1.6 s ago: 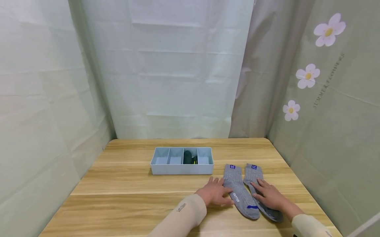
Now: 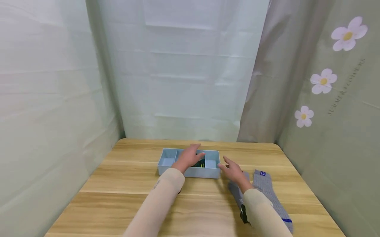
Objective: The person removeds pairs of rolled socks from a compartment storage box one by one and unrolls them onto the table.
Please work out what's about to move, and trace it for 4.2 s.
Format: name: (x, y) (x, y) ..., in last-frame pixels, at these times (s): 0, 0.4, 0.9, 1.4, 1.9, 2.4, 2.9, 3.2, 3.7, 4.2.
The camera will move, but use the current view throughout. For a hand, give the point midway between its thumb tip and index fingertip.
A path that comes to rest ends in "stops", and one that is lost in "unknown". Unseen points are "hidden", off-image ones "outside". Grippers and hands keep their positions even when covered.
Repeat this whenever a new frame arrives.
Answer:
dark green sock with yellow stripe: (200, 163) (200, 163) (203, 160) (200, 157) (197, 154) (198, 153) (199, 153) (200, 152) (198, 152) (187, 154)
dark green sock with yellow stripe: (201, 163) (201, 163) (203, 160) (201, 157) (197, 155) (199, 154) (200, 153) (201, 153) (199, 153) (188, 155)
left hand: (197, 149) (192, 148) (195, 156) (194, 160) (195, 162) (195, 162) (195, 162) (195, 158) (192, 147) (184, 150)

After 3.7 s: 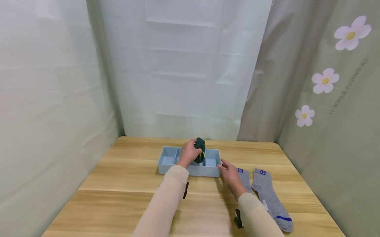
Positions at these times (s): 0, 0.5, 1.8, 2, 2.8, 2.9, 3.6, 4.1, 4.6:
dark green sock with yellow stripe: (200, 150) (190, 152) (161, 189) (160, 190) (157, 189) (157, 189) (157, 189) stops
dark green sock with yellow stripe: (200, 151) (190, 153) (161, 190) (160, 191) (157, 190) (157, 190) (157, 190) stops
left hand: (193, 146) (184, 148) (156, 183) (155, 182) (148, 184) (148, 185) (145, 183) (143, 182) (140, 179)
right hand: (214, 162) (213, 159) (170, 183) (166, 185) (154, 207) (154, 207) (153, 206) (148, 209) unknown

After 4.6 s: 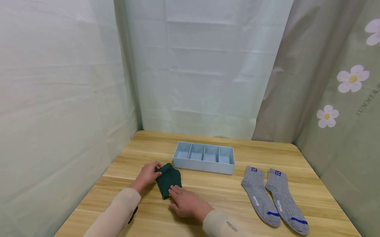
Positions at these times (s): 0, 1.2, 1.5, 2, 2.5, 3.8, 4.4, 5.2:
left hand: (154, 171) (154, 169) (151, 166) (152, 166) (149, 164) (146, 161) (142, 157) (153, 162)

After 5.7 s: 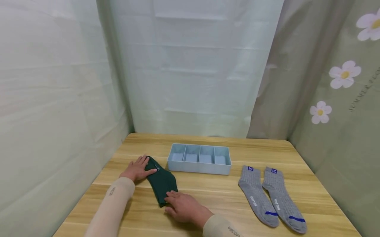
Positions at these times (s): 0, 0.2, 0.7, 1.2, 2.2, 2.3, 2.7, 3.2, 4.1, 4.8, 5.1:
dark green sock with yellow stripe: (161, 180) (161, 180) (161, 181) (155, 179) (151, 178) (149, 177) (147, 176) (146, 177) (144, 177) (143, 180) (142, 185)
dark green sock with yellow stripe: (161, 180) (162, 180) (161, 181) (155, 181) (151, 179) (149, 179) (147, 178) (146, 178) (144, 178) (144, 182) (143, 187)
left hand: (145, 165) (145, 164) (143, 165) (134, 170) (129, 177) (127, 177) (124, 179) (126, 179) (136, 182) (137, 176) (139, 178)
right hand: (158, 206) (158, 206) (158, 206) (159, 200) (152, 203) (152, 200) (156, 193) (153, 192) (154, 188) (154, 194) unknown

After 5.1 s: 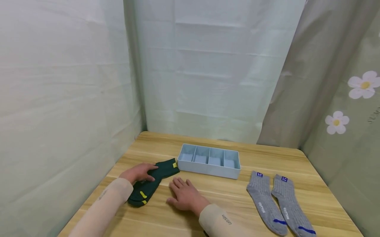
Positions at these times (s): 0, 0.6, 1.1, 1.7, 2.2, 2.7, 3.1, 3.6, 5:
dark green sock with yellow stripe: (152, 181) (154, 183) (156, 182) (165, 177) (169, 177) (169, 177) (169, 177) (169, 177) (161, 174)
dark green sock with yellow stripe: (153, 183) (155, 185) (156, 184) (166, 180) (170, 180) stops
left hand: (150, 175) (153, 172) (153, 170) (155, 168) (161, 166) (154, 163) (148, 164) (150, 168) (142, 168)

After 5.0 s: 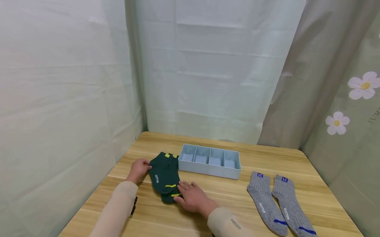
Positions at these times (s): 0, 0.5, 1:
dark green sock with yellow stripe: (161, 174) (149, 175) (148, 176)
left hand: (143, 168) (140, 165) (146, 178)

